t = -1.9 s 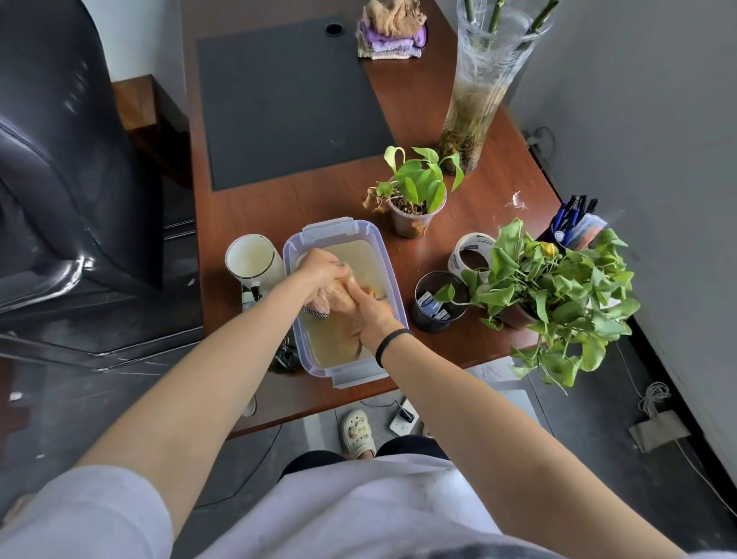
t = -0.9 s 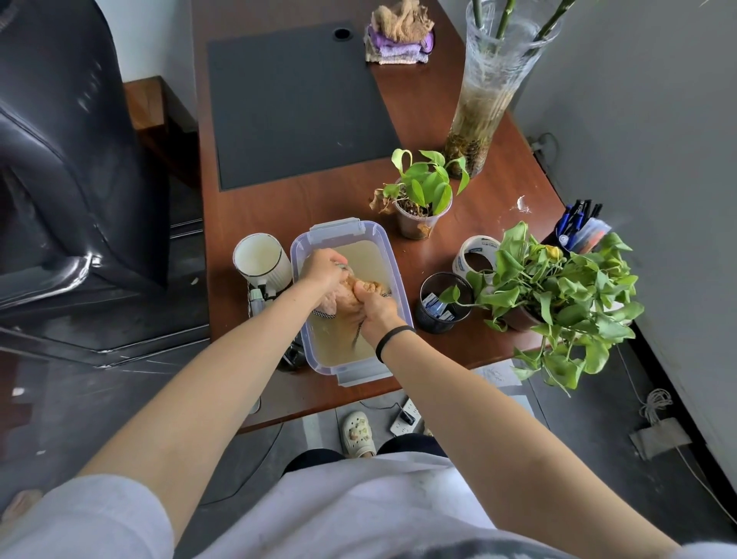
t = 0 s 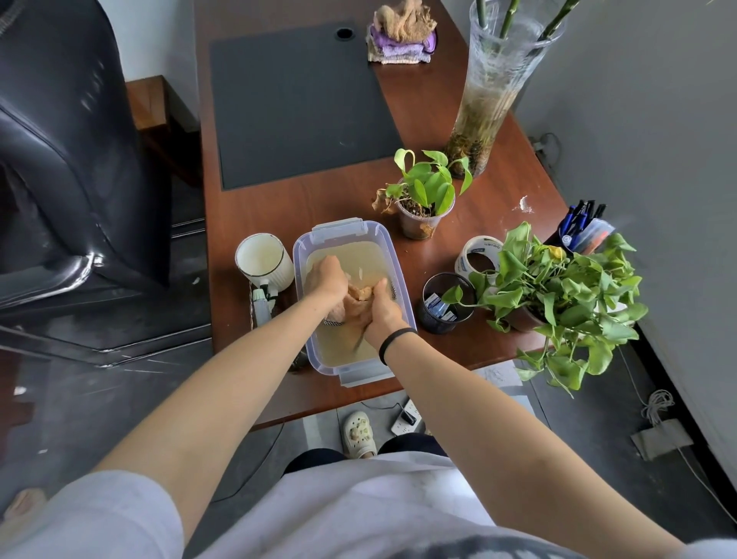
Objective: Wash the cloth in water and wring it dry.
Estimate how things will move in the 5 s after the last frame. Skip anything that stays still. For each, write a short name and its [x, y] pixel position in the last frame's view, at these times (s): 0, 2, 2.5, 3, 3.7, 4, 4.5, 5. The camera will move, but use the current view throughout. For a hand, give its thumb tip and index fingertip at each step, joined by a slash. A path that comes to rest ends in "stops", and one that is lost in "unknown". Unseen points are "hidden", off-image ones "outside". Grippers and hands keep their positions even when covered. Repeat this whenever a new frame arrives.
left hand: [332, 269]/[336, 271] [349, 281]/[354, 272] [341, 274]/[338, 281] [357, 281]/[342, 290] [352, 265]/[341, 276] [338, 261]/[343, 271] [351, 265]/[345, 272] [377, 276]/[368, 284]
right hand: [377, 275]/[359, 292] [372, 297]/[367, 298] [362, 306]/[358, 298] [363, 290]/[353, 293] [357, 284]/[349, 285] [386, 284]/[356, 296] [378, 294]/[364, 306] [367, 296]/[356, 300]

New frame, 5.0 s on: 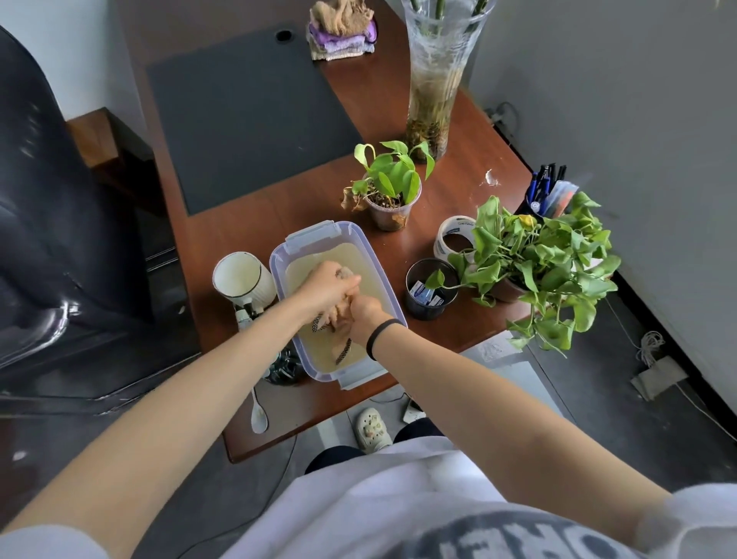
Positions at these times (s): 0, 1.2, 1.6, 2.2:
pink cloth with dark trim: [337, 316] [339, 304] [329, 318] [334, 301]
left hand: [358, 274]/[351, 284] [335, 268]/[335, 280] [354, 253]/[343, 284] [333, 266]/[326, 273]

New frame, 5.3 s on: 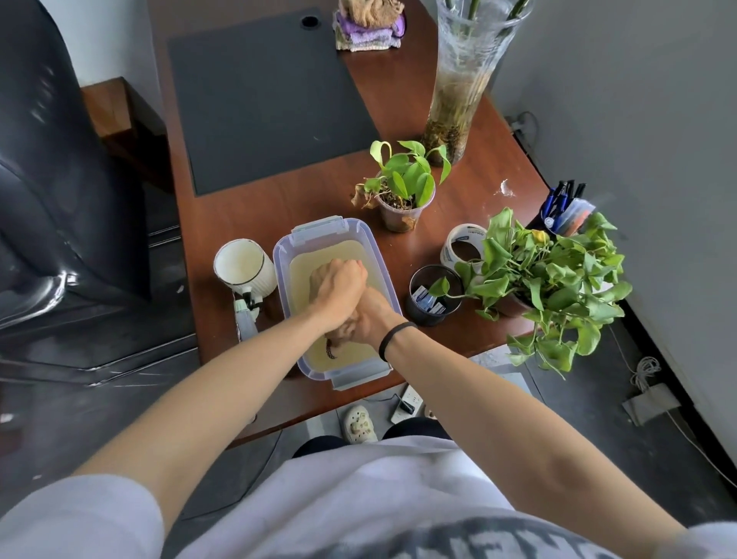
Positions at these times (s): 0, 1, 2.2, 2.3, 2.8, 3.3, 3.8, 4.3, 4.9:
pink cloth with dark trim: [342, 327] [335, 302] [333, 275] [333, 275] [351, 281] [352, 286] [342, 283] [349, 267] [325, 227]
left hand: [350, 262]/[351, 289] [327, 249]/[327, 251] [282, 218]/[296, 215] [284, 218]/[298, 214] [349, 243]/[330, 233] [344, 287]/[337, 284] [308, 229]/[310, 238] [330, 167]/[336, 184] [209, 148]/[221, 153]
right hand: [346, 281]/[329, 292] [330, 267]/[328, 259] [340, 238]/[344, 248] [344, 252]/[348, 253] [338, 235]/[351, 238] [351, 221]/[354, 236] [366, 258]/[360, 247] [318, 265]/[315, 241] [330, 251]/[330, 249]

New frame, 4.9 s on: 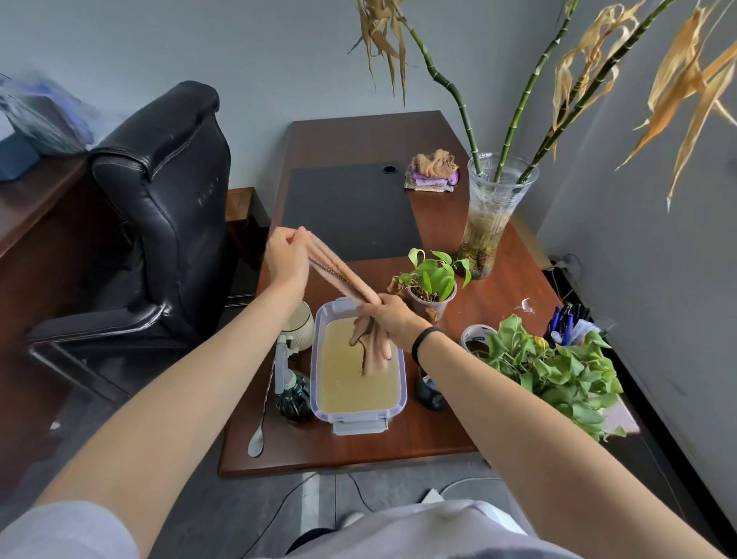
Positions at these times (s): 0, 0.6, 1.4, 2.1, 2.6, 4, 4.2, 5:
pink cloth with dark trim: [357, 293] [360, 314] [358, 285] [360, 311] [370, 320] [363, 340] [372, 343] [373, 344]
left hand: [298, 229]/[303, 233] [364, 331]/[352, 294] [373, 314]/[360, 282] [371, 310]/[377, 288] [374, 313]/[371, 310] [354, 356]/[347, 356] [357, 338]/[365, 327] [360, 337]/[364, 344]
right hand: [357, 312]/[358, 311] [348, 303]/[349, 276] [366, 267]/[355, 274] [357, 335]/[358, 298] [366, 341]/[365, 335] [367, 340]/[374, 338] [374, 347]/[374, 354] [375, 336]/[378, 341]

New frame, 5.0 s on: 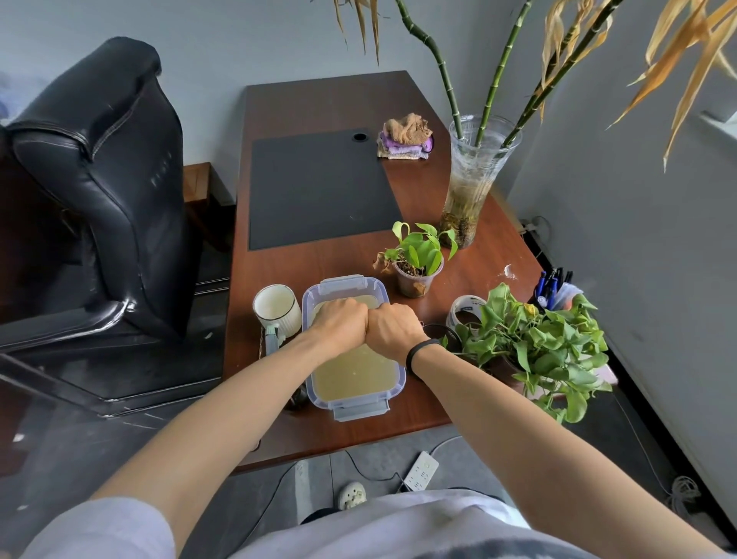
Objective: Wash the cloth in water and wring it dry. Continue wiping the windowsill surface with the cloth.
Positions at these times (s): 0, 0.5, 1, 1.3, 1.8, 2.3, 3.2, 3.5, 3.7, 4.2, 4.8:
pink cloth with dark trim: [367, 326] [362, 300] [404, 268] [461, 266] [552, 276] [707, 492] outside outside outside outside outside
left hand: [353, 321]/[359, 328] [365, 316]/[363, 290] [394, 254]/[395, 266] [447, 268]/[449, 261] [546, 249]/[553, 250] [649, 382]/[668, 404] outside outside outside outside outside
right hand: [369, 318]/[371, 322] [356, 323]/[359, 317] [412, 288]/[410, 277] [467, 254]/[483, 258] [594, 258]/[598, 242] outside outside outside outside outside outside

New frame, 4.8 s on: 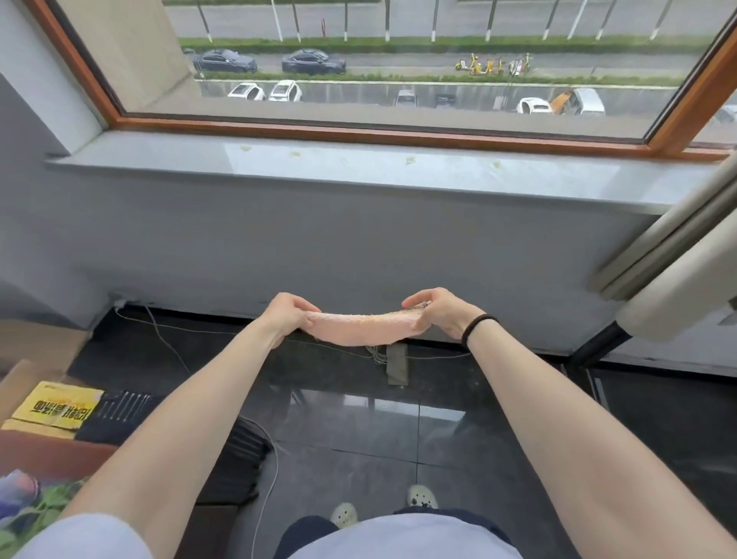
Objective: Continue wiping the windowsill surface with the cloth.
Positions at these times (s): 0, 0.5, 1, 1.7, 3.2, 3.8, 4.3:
pink cloth with dark trim: [364, 327] [367, 294] [358, 286] [357, 274] [354, 277] [374, 254] [415, 274]
left hand: [304, 329]/[318, 316] [312, 281]/[312, 283] [296, 258]/[298, 268] [298, 266]/[301, 271] [342, 254]/[349, 247] [349, 242]/[330, 222] [402, 271]/[360, 251]
right hand: [419, 331]/[403, 311] [416, 278]/[416, 275] [405, 261]/[417, 262] [403, 249]/[406, 250] [374, 276]/[375, 255] [391, 223]/[388, 228] [426, 235]/[433, 229]

